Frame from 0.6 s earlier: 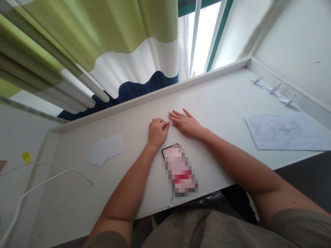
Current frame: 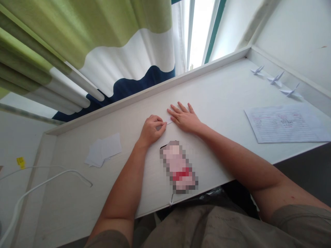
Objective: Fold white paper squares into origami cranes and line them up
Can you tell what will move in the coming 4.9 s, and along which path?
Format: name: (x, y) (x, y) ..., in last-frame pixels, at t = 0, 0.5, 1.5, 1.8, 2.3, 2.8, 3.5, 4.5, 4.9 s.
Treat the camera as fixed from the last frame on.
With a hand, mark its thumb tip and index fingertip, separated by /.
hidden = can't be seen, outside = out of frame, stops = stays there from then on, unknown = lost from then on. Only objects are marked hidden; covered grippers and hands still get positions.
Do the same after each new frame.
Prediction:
small folded white paper: (169, 121) (168, 122) (176, 118) (177, 116) (178, 116) (177, 116) (171, 117) (165, 119) (165, 120)
left hand: (165, 124)/(166, 127) (167, 122)/(165, 120) (172, 129)/(178, 124) (172, 132)/(179, 123) (173, 129)/(179, 120) (173, 132)/(179, 123) (164, 120)/(168, 115) (163, 120)/(165, 119) (164, 120)/(165, 118)
right hand: (171, 118)/(166, 111) (171, 119)/(166, 113) (176, 109)/(178, 101) (176, 107)/(177, 101) (176, 106)/(177, 102) (176, 105)/(177, 103) (172, 106)/(172, 101) (169, 118)/(167, 120) (169, 120)/(165, 120)

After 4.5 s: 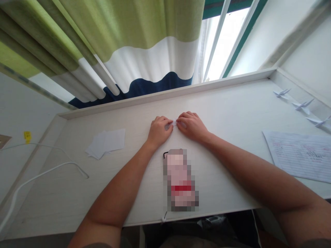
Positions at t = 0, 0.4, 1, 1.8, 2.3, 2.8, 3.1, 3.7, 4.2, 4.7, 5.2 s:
right hand: (178, 123)/(175, 125) (178, 125)/(174, 125) (177, 126)/(174, 124) (177, 127)/(176, 127) (175, 126)/(177, 128) (178, 123)/(178, 124) (180, 125)/(175, 122) (180, 125)/(175, 123) (180, 124)/(176, 125) (185, 124)/(177, 127) (185, 123)/(177, 127)

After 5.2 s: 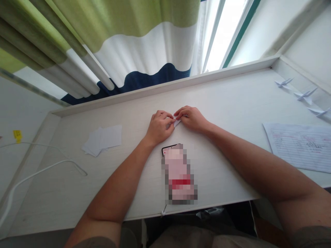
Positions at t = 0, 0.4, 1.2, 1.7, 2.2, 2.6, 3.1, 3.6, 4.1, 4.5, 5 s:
left hand: (173, 123)/(176, 123) (173, 124)/(175, 124) (169, 121)/(172, 121) (169, 123)/(173, 122) (169, 123)/(172, 123) (173, 123)/(173, 125) (172, 117)/(173, 122) (170, 125)/(172, 120) (169, 124)/(170, 120) (168, 124)/(168, 121) (170, 126)/(169, 125)
right hand: (183, 117)/(175, 122) (176, 118)/(174, 115) (177, 118)/(172, 124) (178, 118)/(174, 117) (176, 118)/(175, 118) (176, 118)/(175, 117) (179, 117)/(174, 118) (177, 119)/(173, 121) (179, 118)/(173, 119) (178, 118)/(173, 119) (175, 126)/(171, 122)

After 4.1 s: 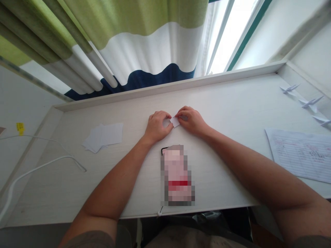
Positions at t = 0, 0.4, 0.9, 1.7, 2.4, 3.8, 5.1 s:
right hand: (180, 119)/(175, 120) (179, 119)/(174, 119) (176, 126)/(172, 123) (176, 123)/(175, 125) stops

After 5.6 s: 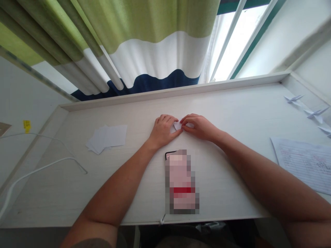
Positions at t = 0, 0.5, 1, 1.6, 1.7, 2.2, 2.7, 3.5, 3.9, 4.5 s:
right hand: (183, 127)/(182, 130) (182, 126)/(181, 127) (183, 128)/(180, 127) (184, 124)/(182, 127) (184, 124)/(182, 126) (184, 124)/(183, 125) (183, 121)/(184, 123) (180, 122)/(181, 123) (180, 121)/(180, 125) (182, 119)/(184, 123)

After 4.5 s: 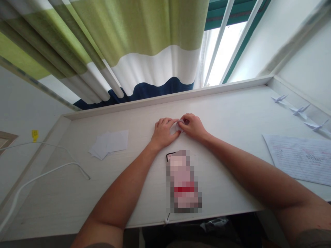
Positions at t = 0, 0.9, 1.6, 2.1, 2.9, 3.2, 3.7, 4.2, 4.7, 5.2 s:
left hand: (178, 131)/(179, 121) (179, 131)/(180, 119) (178, 131)/(181, 128) (178, 131)/(181, 128) (178, 131)/(179, 127) (178, 131)/(180, 127) (178, 131)/(179, 128) (178, 131)/(176, 126) stops

